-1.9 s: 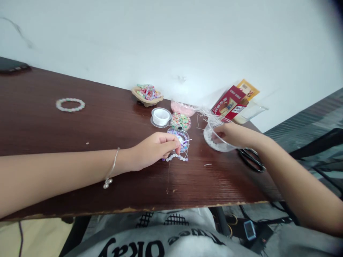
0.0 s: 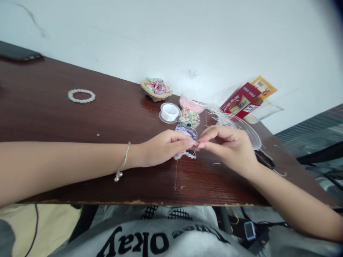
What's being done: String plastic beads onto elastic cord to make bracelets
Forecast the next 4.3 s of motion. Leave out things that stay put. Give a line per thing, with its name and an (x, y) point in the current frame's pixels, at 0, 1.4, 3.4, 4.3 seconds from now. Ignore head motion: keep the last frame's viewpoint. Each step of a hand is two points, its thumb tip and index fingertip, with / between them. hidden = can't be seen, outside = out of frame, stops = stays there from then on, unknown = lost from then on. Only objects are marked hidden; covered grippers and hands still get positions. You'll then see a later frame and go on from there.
left hand: (195, 143)/(192, 157) (190, 138)/(193, 148) (193, 135)/(194, 141) (195, 145)/(194, 153)
right hand: (197, 145)/(201, 146) (202, 140)/(202, 135) (219, 130)/(219, 132) (200, 142)/(202, 136)

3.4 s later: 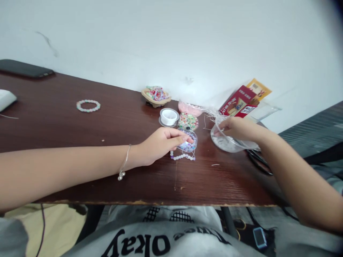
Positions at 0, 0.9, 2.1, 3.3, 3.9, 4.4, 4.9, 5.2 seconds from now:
left hand: (190, 138)/(192, 143) (192, 147)/(192, 155) (192, 148)/(192, 155) (188, 135)/(187, 142) (193, 147)/(191, 155) (193, 147)/(192, 156) (191, 140)/(190, 149) (190, 140)/(190, 149)
right hand: (217, 132)/(217, 134) (197, 144)/(199, 138) (197, 146)/(198, 141) (221, 135)/(218, 136) (206, 139)/(204, 135) (200, 148)/(200, 144) (195, 133)/(192, 133) (191, 137)/(191, 140)

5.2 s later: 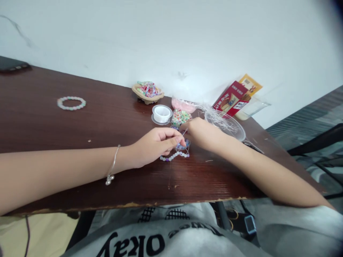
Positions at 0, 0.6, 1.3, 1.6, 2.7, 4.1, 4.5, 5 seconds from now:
left hand: (183, 138)/(183, 147) (184, 142)/(183, 151) (186, 144)/(184, 154) (186, 145)/(184, 155) (183, 137)/(183, 142) (186, 147)/(188, 153) stops
right hand: (185, 135)/(185, 138) (194, 137)/(193, 132) (190, 144)/(191, 136) (190, 143)/(191, 136) (214, 127)/(212, 126) (193, 147)/(193, 140) stops

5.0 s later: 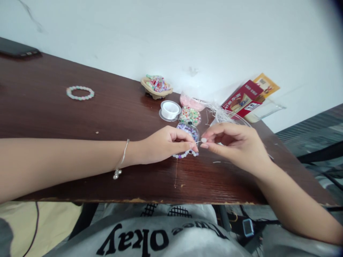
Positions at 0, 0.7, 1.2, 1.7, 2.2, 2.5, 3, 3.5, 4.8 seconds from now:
left hand: (196, 146)/(197, 153) (196, 148)/(192, 158) (197, 141)/(196, 147) (190, 132)/(188, 136) (197, 142)/(195, 149) (198, 147)/(197, 154) (196, 148)/(197, 154) (193, 134)/(197, 145) (193, 137)/(191, 146)
right hand: (204, 147)/(205, 141) (197, 150)/(199, 149) (216, 130)/(214, 124) (220, 136)/(222, 135) (226, 131)/(225, 122) (206, 145)/(205, 138) (203, 148)/(201, 143) (200, 134)/(200, 134) (202, 135)/(203, 119)

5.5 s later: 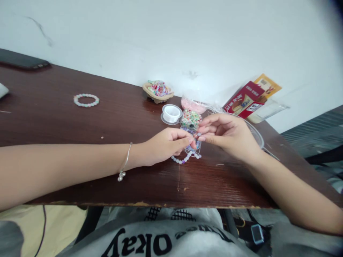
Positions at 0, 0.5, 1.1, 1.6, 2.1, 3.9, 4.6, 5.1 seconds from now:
white and purple bead strand on elastic cord: (186, 158) (186, 158) (185, 157) (187, 156) (188, 151) (193, 136) (212, 126) (201, 128)
left hand: (195, 140)/(193, 150) (195, 140)/(194, 150) (195, 136)/(198, 149) (195, 135)/(195, 140) (197, 122)/(199, 129) (197, 78)/(196, 84) (271, 57)/(261, 65) (261, 68)/(255, 76)
right hand: (200, 140)/(201, 126) (202, 138)/(202, 124) (195, 140)/(197, 138) (231, 122)/(229, 123) (206, 154)/(198, 152) (206, 116)/(205, 124) (215, 112)/(212, 111) (203, 117)/(201, 117)

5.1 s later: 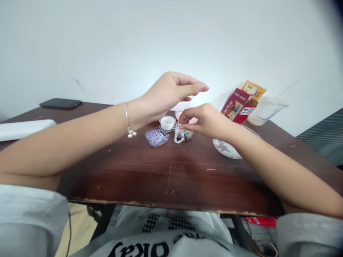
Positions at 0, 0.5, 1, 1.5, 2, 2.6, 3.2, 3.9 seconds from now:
white and purple bead strand on elastic cord: (179, 136) (178, 136) (179, 145) (182, 146) (182, 145) hidden hidden hidden
left hand: (206, 87)/(206, 92) (201, 87)/(203, 93) (189, 118)/(191, 123) (184, 146)/(184, 152) (184, 147)/(185, 153) (184, 147)/(187, 153) (184, 147)/(187, 153) (184, 151)/(187, 156)
right hand: (183, 126)/(182, 126) (182, 127)/(181, 128) (229, 139)/(227, 139) (221, 131)/(219, 133) (187, 142)/(188, 140) (188, 146)/(189, 141) (186, 148)/(187, 142) (184, 151)/(184, 148)

